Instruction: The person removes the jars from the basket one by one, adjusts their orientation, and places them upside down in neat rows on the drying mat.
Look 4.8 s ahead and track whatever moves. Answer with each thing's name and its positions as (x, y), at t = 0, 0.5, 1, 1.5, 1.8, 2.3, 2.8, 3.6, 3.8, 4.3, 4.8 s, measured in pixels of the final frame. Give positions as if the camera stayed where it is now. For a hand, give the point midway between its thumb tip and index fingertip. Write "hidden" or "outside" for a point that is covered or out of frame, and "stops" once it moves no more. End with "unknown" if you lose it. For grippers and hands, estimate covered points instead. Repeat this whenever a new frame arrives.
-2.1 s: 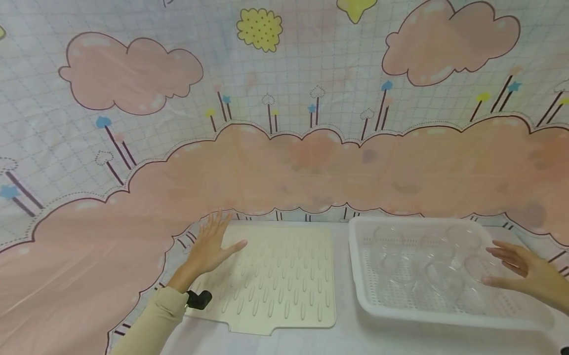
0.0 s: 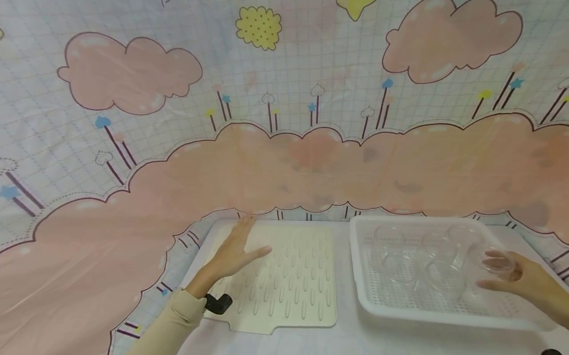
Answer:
clear plastic jar: (486, 272) (489, 262) (486, 250) (466, 245) (443, 248) (410, 251) (385, 253) (362, 263) (360, 267) (359, 274) (354, 262)
left hand: (258, 230) (273, 234) (288, 241) (297, 249) (302, 253) (312, 252) (320, 247) (334, 254) (337, 259) (338, 267) (333, 260)
right hand: (476, 264) (478, 251) (474, 241) (452, 240) (429, 243) (400, 245) (369, 252) (346, 263) (343, 268) (340, 272) (342, 265)

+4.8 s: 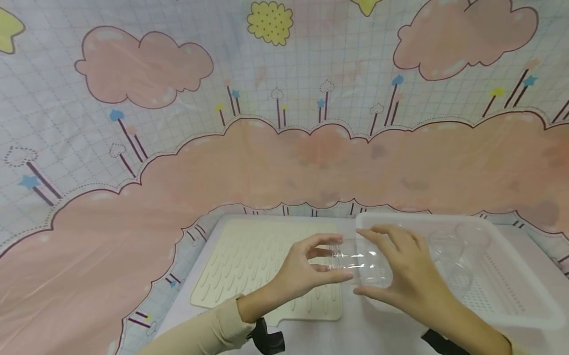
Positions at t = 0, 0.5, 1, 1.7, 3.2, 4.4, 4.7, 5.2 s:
clear plastic jar: (363, 257) (361, 243) (360, 239) (359, 238) (353, 234) (309, 224) (297, 224) (292, 223)
left hand: (340, 255) (335, 243) (333, 238) (332, 238) (268, 242) (225, 261) (223, 263) (223, 267)
right hand: (350, 260) (382, 232) (373, 237) (364, 230) (357, 224) (312, 212) (301, 213) (296, 209)

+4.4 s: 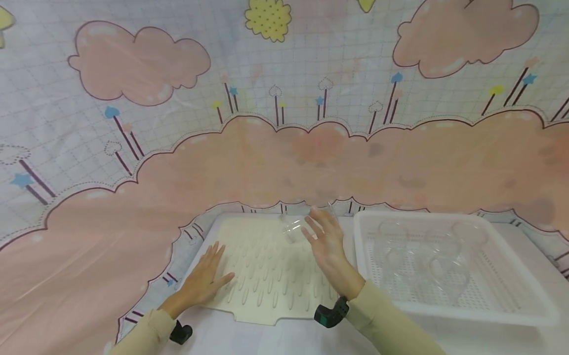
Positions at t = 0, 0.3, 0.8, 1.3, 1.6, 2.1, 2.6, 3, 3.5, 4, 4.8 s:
clear plastic jar: (308, 223) (295, 223) (290, 221) (284, 215) (278, 215) (268, 215) (262, 220) (258, 223) stops
right hand: (311, 211) (299, 212) (294, 208) (283, 203) (275, 202) (261, 203) (253, 211) (250, 216) (247, 217) (250, 214) (253, 197)

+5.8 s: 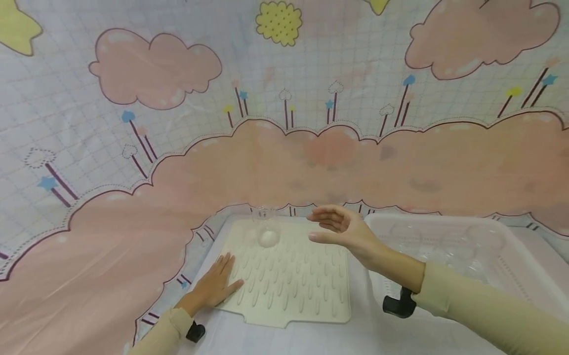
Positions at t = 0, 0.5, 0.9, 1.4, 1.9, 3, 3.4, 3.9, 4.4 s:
right hand: (307, 223) (369, 224) (410, 230) (448, 246) (469, 258) (455, 283) (448, 284) (446, 286) (448, 281)

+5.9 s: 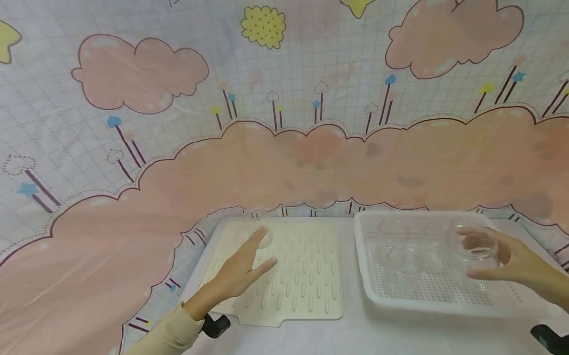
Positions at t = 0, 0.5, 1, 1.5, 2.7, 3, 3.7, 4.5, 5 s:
clear plastic jar: (470, 251) (460, 248) (438, 247) (419, 244) (381, 244) (377, 242) (367, 234) (369, 224) (370, 223)
left hand: (265, 243) (289, 235) (318, 230) (342, 235) (360, 237) (358, 237) (350, 232) (344, 220) (343, 219)
right hand: (454, 248) (445, 246) (425, 246) (408, 250) (365, 246) (360, 245) (350, 239) (392, 202) (389, 211)

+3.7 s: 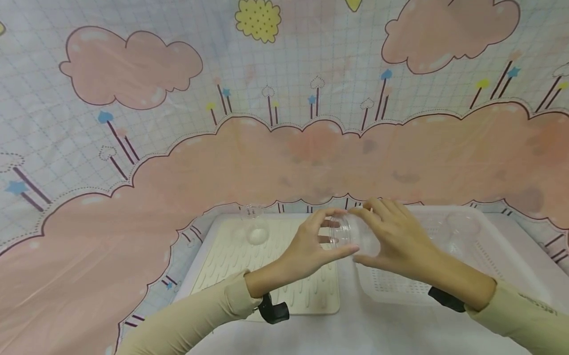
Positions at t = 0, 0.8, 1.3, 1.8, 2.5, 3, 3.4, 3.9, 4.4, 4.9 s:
clear plastic jar: (363, 231) (365, 220) (366, 220) (366, 219) (363, 217) (361, 217) (363, 216) (361, 214) (352, 207) (333, 208)
left hand: (346, 229) (340, 217) (339, 216) (338, 216) (336, 216) (329, 214) (315, 220) (290, 228) (258, 231) (227, 235)
right hand: (346, 236) (388, 198) (384, 207) (381, 204) (375, 204) (374, 202) (372, 202) (370, 197) (360, 189) (337, 193)

